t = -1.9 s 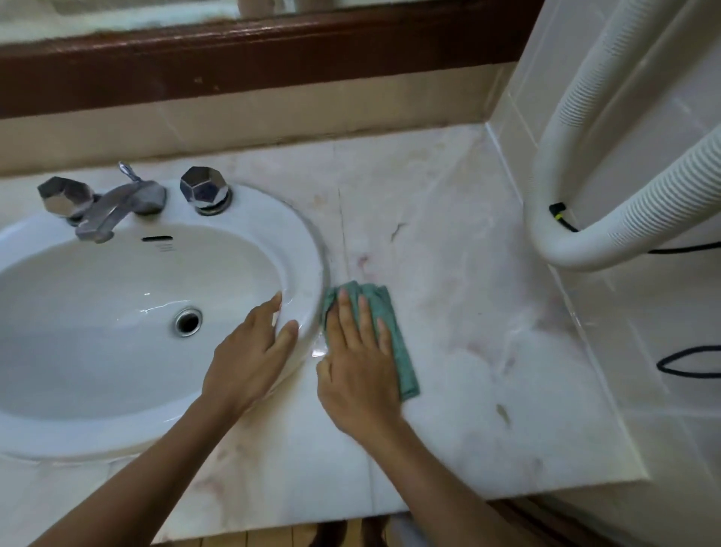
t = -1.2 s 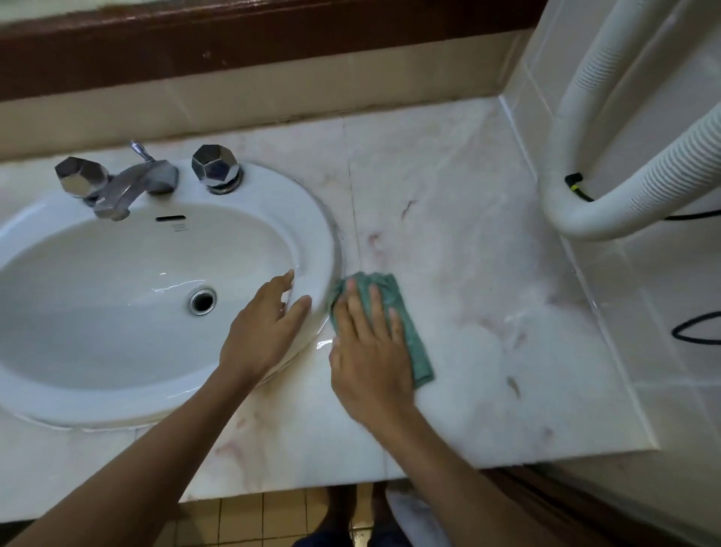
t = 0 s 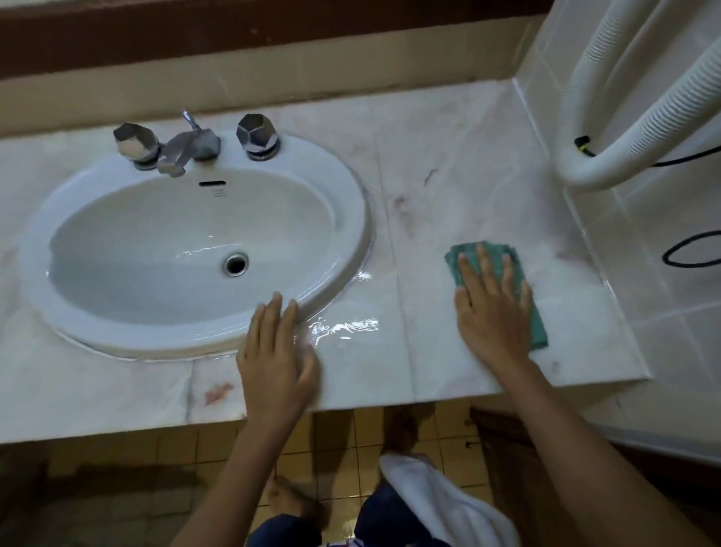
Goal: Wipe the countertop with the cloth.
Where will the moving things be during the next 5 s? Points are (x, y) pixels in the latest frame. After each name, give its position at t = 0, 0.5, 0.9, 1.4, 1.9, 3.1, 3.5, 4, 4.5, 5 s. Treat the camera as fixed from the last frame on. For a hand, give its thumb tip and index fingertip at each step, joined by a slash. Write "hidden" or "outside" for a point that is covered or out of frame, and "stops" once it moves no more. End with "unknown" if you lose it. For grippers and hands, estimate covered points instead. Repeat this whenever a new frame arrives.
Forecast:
green cloth: (498, 293) (284, 380) (50, 403) outside (6, 301) outside outside outside outside (120, 377)
left hand: (305, 347)/(291, 305) outside outside outside outside outside outside outside outside (124, 343)/(147, 301)
right hand: (462, 287)/(469, 255) (225, 382)/(271, 349) outside/(37, 357) outside outside outside outside outside/(6, 349) outside (45, 378)/(62, 289)

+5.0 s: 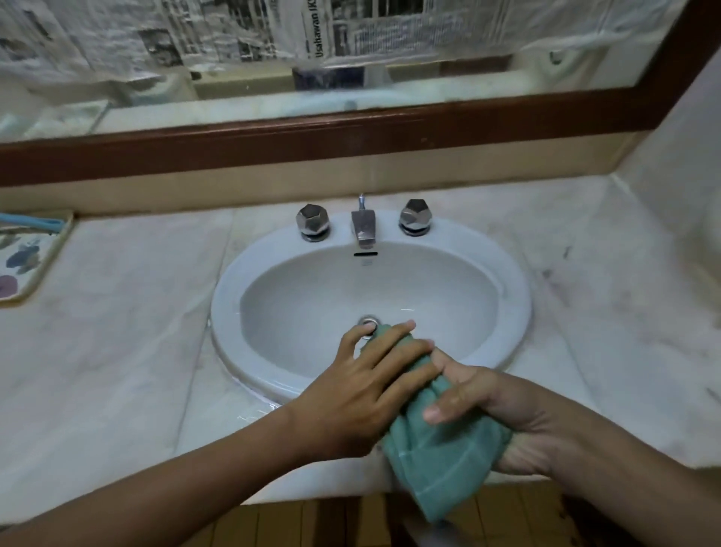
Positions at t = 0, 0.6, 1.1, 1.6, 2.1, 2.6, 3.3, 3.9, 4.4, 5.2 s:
green cloth: (437, 429) (405, 307) (416, 280) (406, 283) (463, 388) (720, 393) (656, 280) (608, 326) (552, 245) (595, 294)
left hand: (388, 398)/(427, 358) (390, 303)/(379, 291) (415, 307)/(404, 290) (429, 301)/(407, 286) (428, 393)/(427, 373) (525, 359)/(517, 313) (542, 311)/(499, 276) (557, 316)/(502, 276) (546, 304)/(502, 278) (521, 310)/(500, 280)
right hand: (426, 423)/(380, 343) (419, 337)/(429, 319) (445, 294)/(437, 273) (425, 271)/(424, 257) (442, 380)/(461, 397) outside (630, 264)/(630, 249) (588, 335)/(566, 307) (533, 239)/(531, 219) (575, 289)/(580, 264)

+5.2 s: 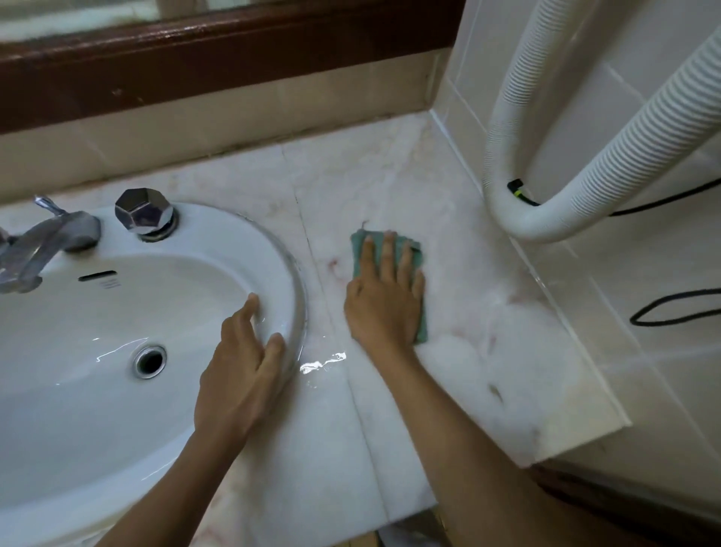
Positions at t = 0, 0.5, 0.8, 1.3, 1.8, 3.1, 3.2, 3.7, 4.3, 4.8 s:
green cloth: (389, 282) (510, 290) (364, 330) (491, 299) (490, 382) outside outside outside outside outside
left hand: (275, 334)/(253, 295) (277, 337)/(252, 307) (277, 337)/(249, 304) (271, 336)/(253, 307) (218, 482)/(200, 428) outside outside outside outside outside
right hand: (361, 283)/(374, 245) (482, 282)/(492, 252) (332, 335)/(341, 290) (459, 294)/(471, 258) (465, 399)/(463, 345) outside outside outside outside outside

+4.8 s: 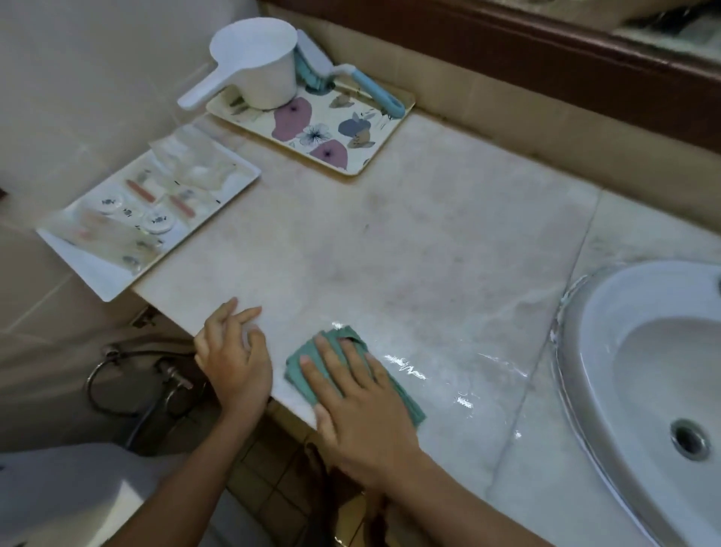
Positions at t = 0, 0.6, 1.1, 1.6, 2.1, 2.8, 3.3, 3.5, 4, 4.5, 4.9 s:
green cloth: (351, 381) (362, 236) (413, 296) (238, 277) (319, 225) (288, 343) (333, 237) (267, 286) (470, 335) (300, 347) (490, 340)
left hand: (254, 331)/(260, 311) (254, 332)/(274, 321) (170, 297)/(154, 309) (164, 293)/(157, 302) (174, 294)/(170, 297) (177, 303)/(191, 289) (204, 255)/(222, 248) (200, 251)/(218, 243) (217, 271)/(223, 255) (237, 265)/(244, 249) (278, 250)/(282, 230)
right hand: (321, 409)/(308, 358) (331, 231)/(346, 201) (385, 300)/(388, 262) (205, 286)/(205, 247) (293, 226)/(299, 195) (266, 371)/(256, 331) (302, 232)/(319, 202) (235, 290)/(240, 251) (440, 323)/(459, 288) (267, 358)/(274, 314) (461, 328)/(478, 295)

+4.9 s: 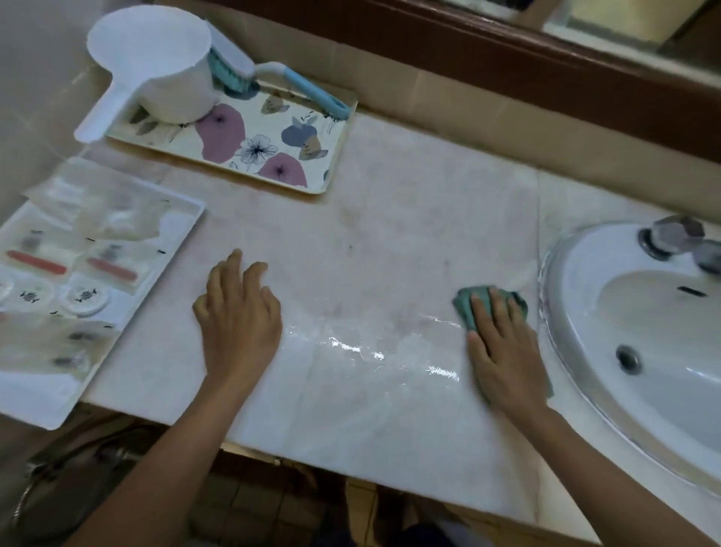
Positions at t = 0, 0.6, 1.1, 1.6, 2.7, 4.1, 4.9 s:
green cloth: (501, 336) (397, 302) (551, 449) outside outside outside outside
left hand: (261, 296)/(257, 271) (264, 295)/(258, 272) (412, 379)/(415, 362) (719, 517)/outside outside outside outside
right hand: (474, 332)/(476, 294) (367, 310)/(367, 270) (536, 459)/(511, 421) outside outside outside outside

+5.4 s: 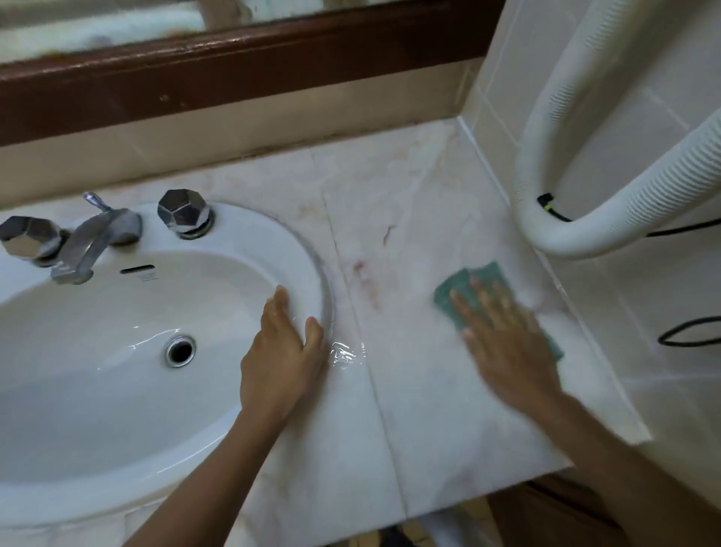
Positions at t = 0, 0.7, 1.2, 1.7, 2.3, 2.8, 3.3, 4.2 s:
green cloth: (493, 315) (440, 389) (426, 312) (551, 358) (403, 407) (260, 512) outside outside
left hand: (311, 318)/(280, 286) (307, 324)/(278, 290) (314, 323)/(281, 293) (317, 323)/(283, 293) (245, 462)/(234, 409) outside outside outside
right hand: (471, 329)/(459, 291) (415, 416)/(403, 366) (392, 319)/(410, 277) (515, 347)/(541, 308) (384, 439)/(365, 387) (200, 544)/(248, 476) outside outside

